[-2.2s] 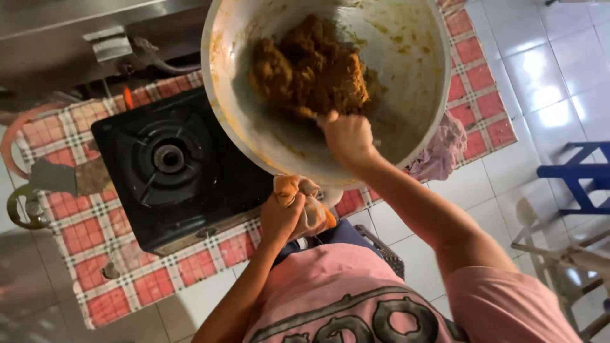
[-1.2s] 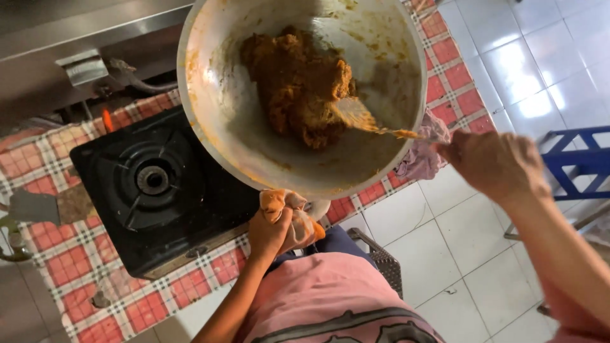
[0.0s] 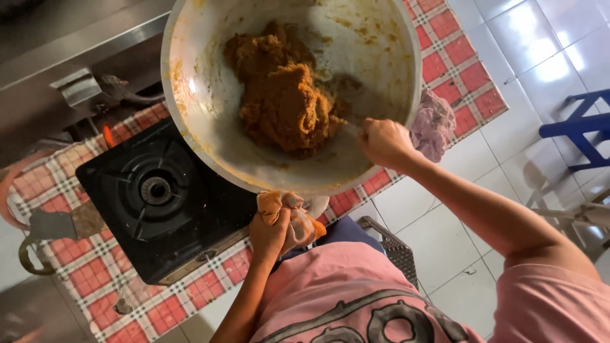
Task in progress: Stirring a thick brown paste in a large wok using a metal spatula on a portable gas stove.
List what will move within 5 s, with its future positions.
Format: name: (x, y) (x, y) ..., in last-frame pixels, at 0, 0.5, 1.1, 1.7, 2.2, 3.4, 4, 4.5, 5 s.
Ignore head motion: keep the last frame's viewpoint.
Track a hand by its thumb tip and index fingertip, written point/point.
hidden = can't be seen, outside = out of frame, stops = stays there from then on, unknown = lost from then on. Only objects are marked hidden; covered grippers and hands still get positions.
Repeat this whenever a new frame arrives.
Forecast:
long metal spatula: (341, 123) (352, 125) (354, 80) (371, 63) (363, 19) (372, 102) (339, 70) (375, 49) (331, 80)
right hand: (361, 137)/(370, 141) (386, 149)/(385, 153) (401, 120)/(388, 102) (411, 100)/(417, 101) (410, 12)/(418, 27) (419, 136)/(429, 140) (362, 71)/(362, 75) (422, 59)/(444, 70) (361, 85)/(366, 90)

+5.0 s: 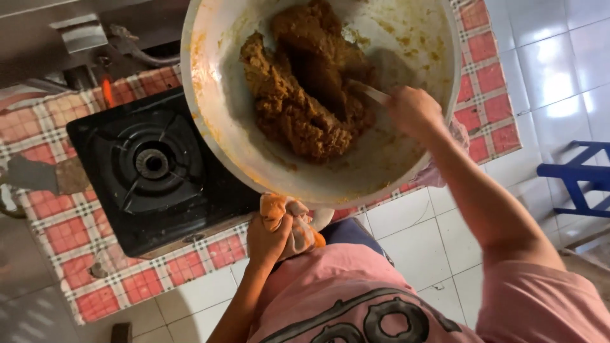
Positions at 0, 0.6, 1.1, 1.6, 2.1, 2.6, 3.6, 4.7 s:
long metal spatula: (360, 89) (382, 110) (427, 104) (358, 74) (440, 70) (371, 125) (417, 86) (333, 113)
lump of thick brown paste: (307, 84) (302, 92) (306, 84) (308, 84) (308, 103) (304, 102) (301, 95) (301, 81)
right hand: (391, 102)/(394, 107) (434, 142)/(436, 146) (469, 122)/(474, 146) (382, 103)/(390, 102) (477, 135)/(483, 143) (405, 166)/(409, 164) (499, 105)/(489, 94) (370, 121)/(386, 127)

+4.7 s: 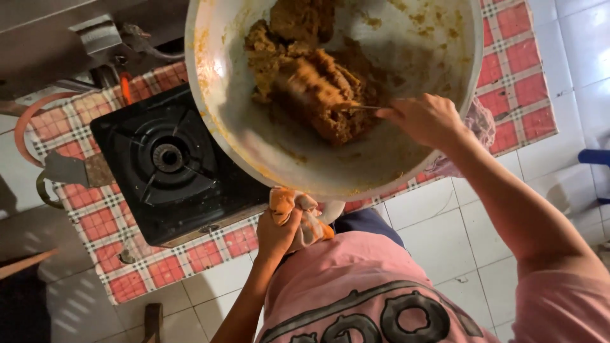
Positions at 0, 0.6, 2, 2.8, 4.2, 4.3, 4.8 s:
long metal spatula: (341, 103) (372, 140) (372, 98) (387, 131) (366, 76) (364, 97) (393, 135)
lump of thick brown paste: (308, 71) (301, 91) (311, 83) (321, 81) (316, 71) (314, 73) (309, 98)
right hand: (380, 111)/(398, 116) (441, 166)/(448, 166) (401, 128)/(402, 150) (415, 146)/(443, 142) (384, 134)/(393, 126) (387, 155)/(393, 146) (430, 200)/(429, 198)

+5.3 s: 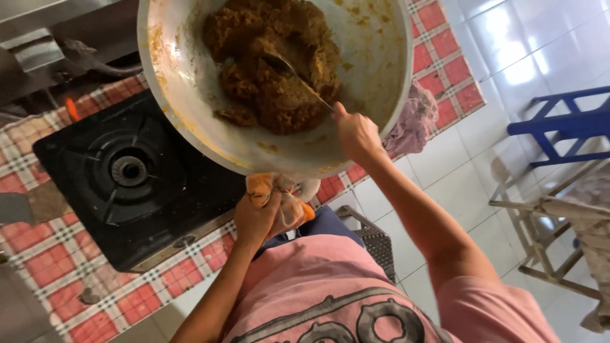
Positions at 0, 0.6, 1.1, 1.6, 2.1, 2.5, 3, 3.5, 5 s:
long metal spatula: (305, 84) (430, 1) outside (331, 50) (382, 47) (321, 31) (364, 50) (349, 11) (302, 44)
lump of thick brown paste: (274, 65) (271, 70) (271, 70) (271, 67) (275, 61) (281, 63) (278, 61) (276, 64) (271, 79)
right hand: (337, 114)/(342, 122) (448, 70)/(436, 68) (393, 70)/(402, 79) (375, 89)/(382, 90) (416, 49)/(432, 68) (348, 48)/(361, 50) (416, 65)/(430, 81) (383, 10)/(402, 31) (333, 50)/(340, 56)

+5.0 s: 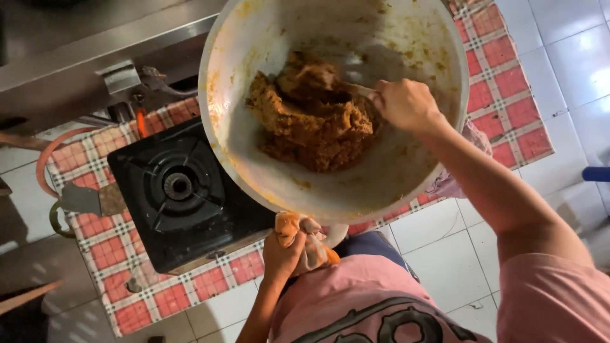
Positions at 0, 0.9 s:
long metal spatula: (349, 88) (380, 152)
right hand: (379, 97)/(386, 102) (421, 194)/(422, 193)

